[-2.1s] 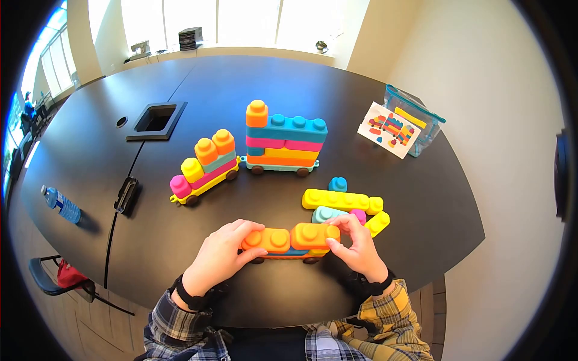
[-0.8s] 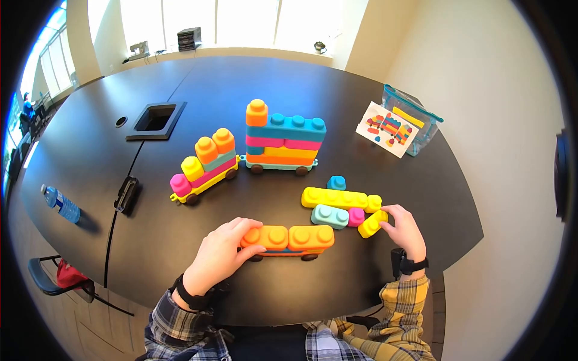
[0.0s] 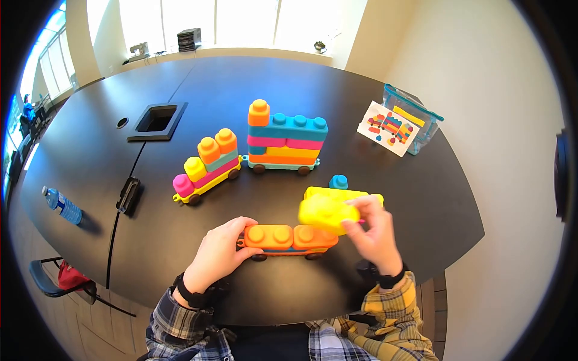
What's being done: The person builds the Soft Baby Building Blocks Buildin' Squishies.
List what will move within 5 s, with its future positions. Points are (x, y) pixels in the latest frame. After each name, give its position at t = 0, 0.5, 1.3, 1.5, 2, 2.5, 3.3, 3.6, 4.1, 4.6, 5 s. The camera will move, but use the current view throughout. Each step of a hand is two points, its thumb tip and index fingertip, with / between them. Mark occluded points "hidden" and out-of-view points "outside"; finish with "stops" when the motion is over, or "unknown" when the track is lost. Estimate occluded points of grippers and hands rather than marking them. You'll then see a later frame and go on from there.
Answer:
yellow two-stud block: (329, 213) (266, 233) (272, 237) stops
yellow single-stud block: (377, 200) (377, 200) (377, 200) (375, 202) (342, 215) (312, 231) (313, 239) stops
dark blue single-stud block: (339, 182) (339, 182) (339, 182) (339, 182) (339, 182) (339, 182) (338, 182) (347, 181) (335, 230) (335, 229) (339, 240)
right hand: (341, 218)/(348, 203) (276, 237)/(270, 214) (362, 207)/(367, 183) (375, 207)/(375, 188) (336, 228)/(341, 200) (307, 245)/(306, 217) (339, 185)/(343, 177) (347, 184)/(351, 171) (330, 237)/(333, 217) (327, 238)/(331, 219) (360, 198)/(362, 183)

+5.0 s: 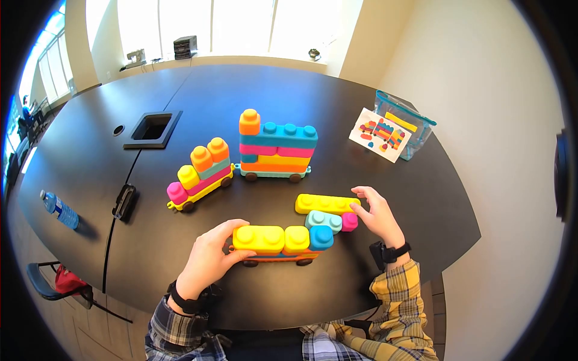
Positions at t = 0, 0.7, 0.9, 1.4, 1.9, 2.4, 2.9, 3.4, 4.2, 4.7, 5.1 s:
long yellow four-stud block: (328, 204) (341, 189) (306, 212) (283, 237) (281, 239) (278, 244) stops
light blue two-stud block: (324, 220) (324, 220) (324, 220) (324, 220) (324, 220) (324, 220) (331, 184) (285, 227) stops
pink single-stud block: (350, 222) (350, 222) (350, 222) (350, 222) (350, 222) (350, 222) (350, 222) (349, 223) (348, 223) (350, 208) (335, 226)
left hand: (250, 250)/(246, 222) (241, 250)/(234, 201) (240, 241)/(230, 184) (239, 242)/(244, 213) (242, 242)/(244, 214) stops
right hand: (350, 204)/(353, 190) (366, 190)/(370, 183) (346, 209)/(348, 196) (322, 236)/(325, 219) (317, 234)/(323, 217) (332, 220)/(336, 200) (335, 196)/(342, 172) (297, 239)/(288, 209) (345, 230)/(344, 211) (345, 218)/(352, 190) (328, 238)/(326, 204)

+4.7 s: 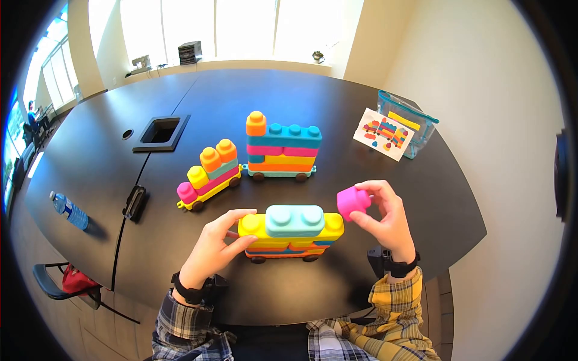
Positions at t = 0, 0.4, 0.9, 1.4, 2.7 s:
orange toy wagon with stacked blocks: (284, 255) (284, 254) (286, 253) (312, 228) (343, 191)
orange two-stud block: (307, 249) (307, 249) (308, 248) (336, 226) (361, 190)
yellow two-stud block: (268, 245) (268, 245) (268, 244) (301, 214) (336, 171)
yellow single-stud block: (302, 245) (302, 245) (302, 244) (335, 221) (359, 180)
dark blue single-stud block: (323, 244) (323, 244) (321, 243) (355, 226) (374, 189)
long yellow four-stud block: (292, 237) (292, 237) (292, 238) (324, 207) (355, 165)
light blue two-stud block: (294, 221) (294, 221) (296, 221) (341, 194) (365, 153)
pink single-stud block: (353, 202) (338, 219) (338, 220) (377, 206) (390, 169)
left hand: (254, 236)/(254, 208) (254, 236)/(254, 208) (257, 253)/(251, 213) (286, 213)/(289, 190) (244, 237)/(239, 233)
right hand: (349, 213)/(355, 185) (332, 232)/(329, 198) (325, 241)/(328, 199) (340, 234)/(342, 200) (392, 230)/(396, 217)

